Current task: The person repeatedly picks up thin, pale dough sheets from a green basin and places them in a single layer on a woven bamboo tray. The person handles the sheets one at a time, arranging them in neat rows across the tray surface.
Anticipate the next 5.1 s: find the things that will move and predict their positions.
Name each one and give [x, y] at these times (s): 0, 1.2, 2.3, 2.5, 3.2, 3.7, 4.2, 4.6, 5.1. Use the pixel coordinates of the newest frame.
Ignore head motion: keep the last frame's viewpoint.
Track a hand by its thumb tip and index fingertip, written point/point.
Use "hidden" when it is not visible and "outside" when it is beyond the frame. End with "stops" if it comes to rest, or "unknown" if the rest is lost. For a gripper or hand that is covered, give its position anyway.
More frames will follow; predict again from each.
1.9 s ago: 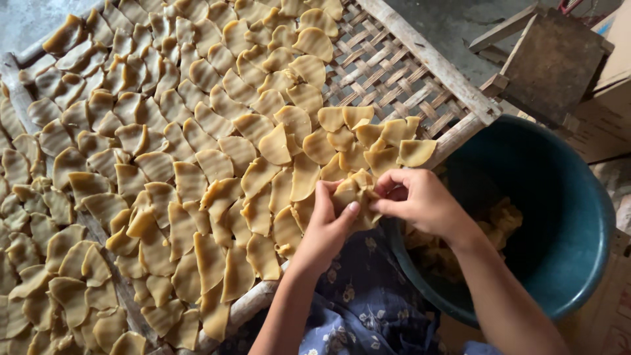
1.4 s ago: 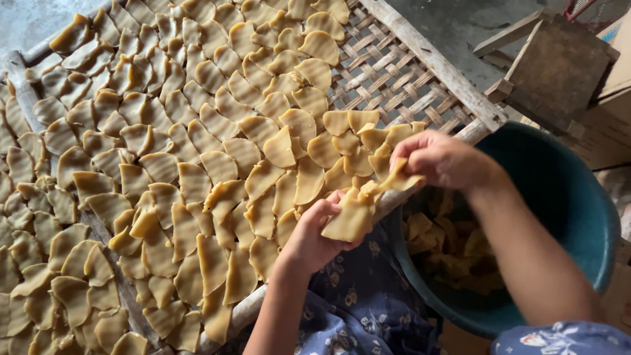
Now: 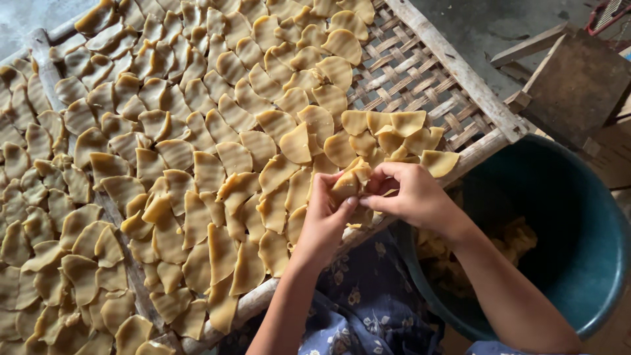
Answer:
clump of pale dough sheets: [351, 184] [340, 198] [328, 178] [330, 179] [335, 184] [328, 174] [330, 164] [344, 189] [367, 204]
small pale dough sheet: hidden [373, 103] [378, 122] [378, 122] [378, 122] hidden hidden hidden hidden
curled pale dough sheet: hidden hidden hidden hidden [353, 171] [373, 103] [382, 108] stops
left hand: [357, 196]/[346, 177] [329, 195]/[338, 188] [333, 188]/[319, 178] [335, 189]/[322, 178] [336, 190]/[321, 177] [322, 177]/[313, 167] [327, 170]/[313, 152] [329, 175]/[316, 177] [344, 217]/[346, 196]
right hand: [365, 202]/[368, 189] [368, 118]/[370, 111] [335, 194]/[349, 182] [345, 179]/[348, 176] [362, 164]/[355, 153] [373, 98]/[377, 82] [344, 187]/[337, 155] [362, 202]/[346, 182] [387, 182]/[360, 188]

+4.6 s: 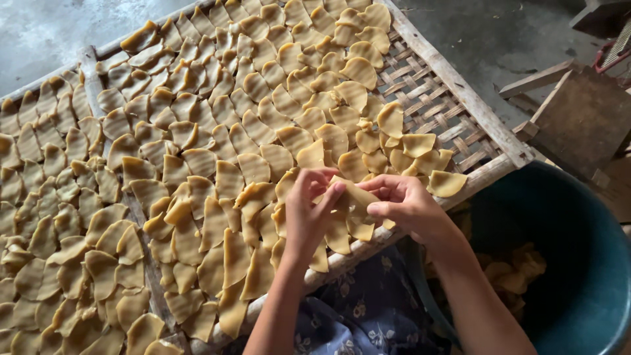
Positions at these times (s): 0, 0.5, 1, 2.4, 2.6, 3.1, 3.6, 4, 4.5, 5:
clump of pale dough sheets: [355, 195] [377, 210] [354, 192] [379, 219] [368, 244] [367, 230] [360, 228] [357, 227] [361, 225] [355, 223]
left hand: [342, 182]/[328, 183] [354, 220]/[356, 202] [331, 191]/[340, 179] [357, 255]/[356, 246] [354, 251]/[341, 220] [356, 244]/[335, 224] [350, 247]/[339, 230] [350, 243]/[338, 232] [354, 237]/[338, 228] [330, 220]/[333, 212]
right hand: [371, 208]/[357, 190] [396, 190]/[369, 196] [364, 217]/[382, 182] [390, 254]/[402, 221] [382, 275]/[389, 226] [373, 244]/[381, 217] [367, 242]/[374, 222] [364, 242]/[370, 221] [370, 236]/[375, 222] [370, 227]/[375, 210]

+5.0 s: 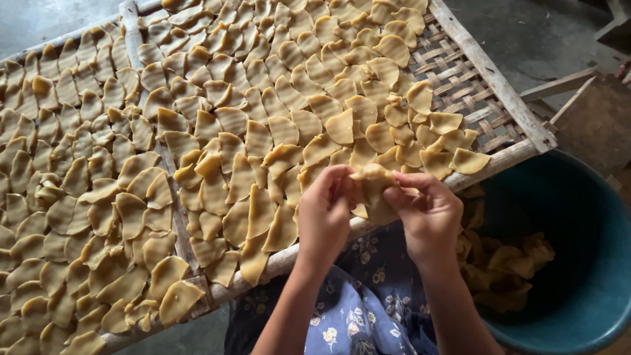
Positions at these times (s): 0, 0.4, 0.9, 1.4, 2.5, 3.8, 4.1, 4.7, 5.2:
clump of pale dough sheets: [374, 187] [379, 177] [509, 143] [585, 56] [625, 47] [575, 151] [508, 97] stops
thick half-moon dough piece: hidden hidden hidden [617, 117] [562, 131] [620, 117] stops
left hand: [350, 182]/[353, 175] [346, 173]/[355, 171] [435, 141]/[442, 144] [522, 71]/[531, 71] [565, 79]/[568, 93] [483, 173]/[479, 169] [486, 190]/[485, 186] [498, 228]/[494, 219] [486, 240]/[488, 225]
right hand: [388, 192]/[394, 177] [409, 178]/[399, 162] [494, 161]/[485, 150] outside/[622, 116] [542, 143]/[541, 137] [521, 164]/[537, 155] [516, 177]/[520, 150] [532, 244]/[541, 212] [502, 258]/[507, 227]

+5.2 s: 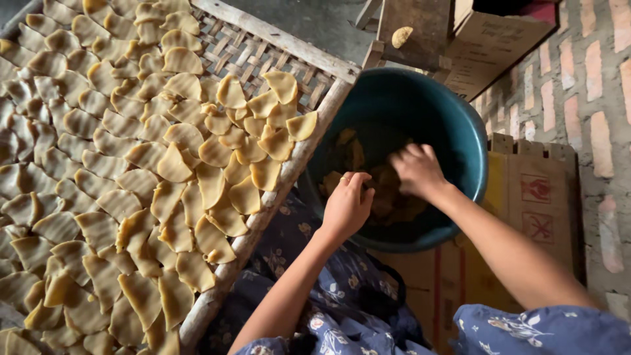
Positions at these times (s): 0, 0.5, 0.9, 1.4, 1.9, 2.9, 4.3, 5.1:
folded stack of dough sheets: hidden [393, 160] [337, 175] [304, 181] [288, 182] [270, 168] [275, 159] [281, 152]
small dough scrap: hidden hidden hidden hidden hidden hidden [298, 130] [321, 98]
left hand: [372, 191]/[367, 176] [375, 170]/[370, 144] [317, 159]/[323, 143] [330, 182]/[303, 165] [311, 178]/[284, 167] [284, 158]/[267, 153] [291, 150]/[266, 144] [297, 142]/[276, 141]
right hand: [403, 186]/[394, 159] [389, 177]/[401, 141] [361, 161]/[355, 156] [341, 170]/[337, 159] [328, 170]/[323, 169] [300, 158]/[302, 148] [324, 126]/[310, 139] [330, 99]/[321, 95]

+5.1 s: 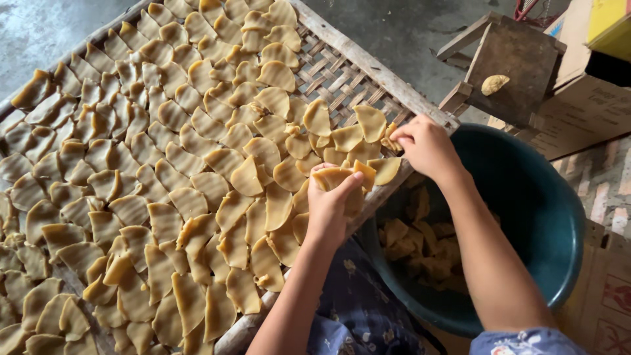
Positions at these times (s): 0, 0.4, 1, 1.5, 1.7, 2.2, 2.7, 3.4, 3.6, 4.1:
folded stack of dough sheets: [338, 180] [355, 177] [360, 182] [357, 165] [356, 161] [338, 134] [327, 128] [307, 138] [311, 141] [321, 123]
small yellow dough scrap: [366, 175] [391, 155] [388, 147] [388, 147] [388, 147] hidden hidden hidden hidden hidden
left hand: [358, 175]/[335, 167] [358, 160]/[358, 160] [349, 174]/[355, 168] [353, 174]/[356, 160] [353, 171]/[354, 158] [340, 146]/[331, 125] [330, 136]/[320, 119] [286, 135]/[290, 128] [297, 138]/[295, 127] [318, 133]/[317, 117]
right hand: [396, 136]/[389, 130] [398, 159]/[391, 152] [388, 161]/[388, 155] [364, 170]/[373, 172] [367, 165]/[374, 167] [346, 142]/[352, 137] [345, 121]/[343, 124] [337, 124]/[343, 115] [326, 119]/[330, 117] [332, 122]/[336, 122]

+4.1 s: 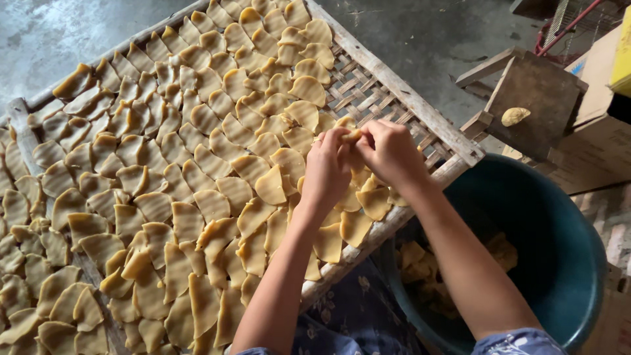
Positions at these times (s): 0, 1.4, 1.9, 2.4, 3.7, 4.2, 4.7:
folded stack of dough sheets: [350, 137] [339, 151] [335, 152] [329, 153] [304, 150] [312, 154] [313, 159]
left hand: [347, 146]/[347, 131] [331, 160]/[329, 147] [330, 169]/[329, 149] [331, 162]/[323, 151] [304, 163]/[308, 161] [314, 167]/[309, 155] [298, 164]/[301, 154]
right hand: [361, 137]/[364, 136] [342, 163]/[360, 156] [341, 154]/[343, 151] [346, 148]/[345, 149] [318, 165]/[315, 145] [321, 163]/[319, 154] [338, 151]/[336, 145]

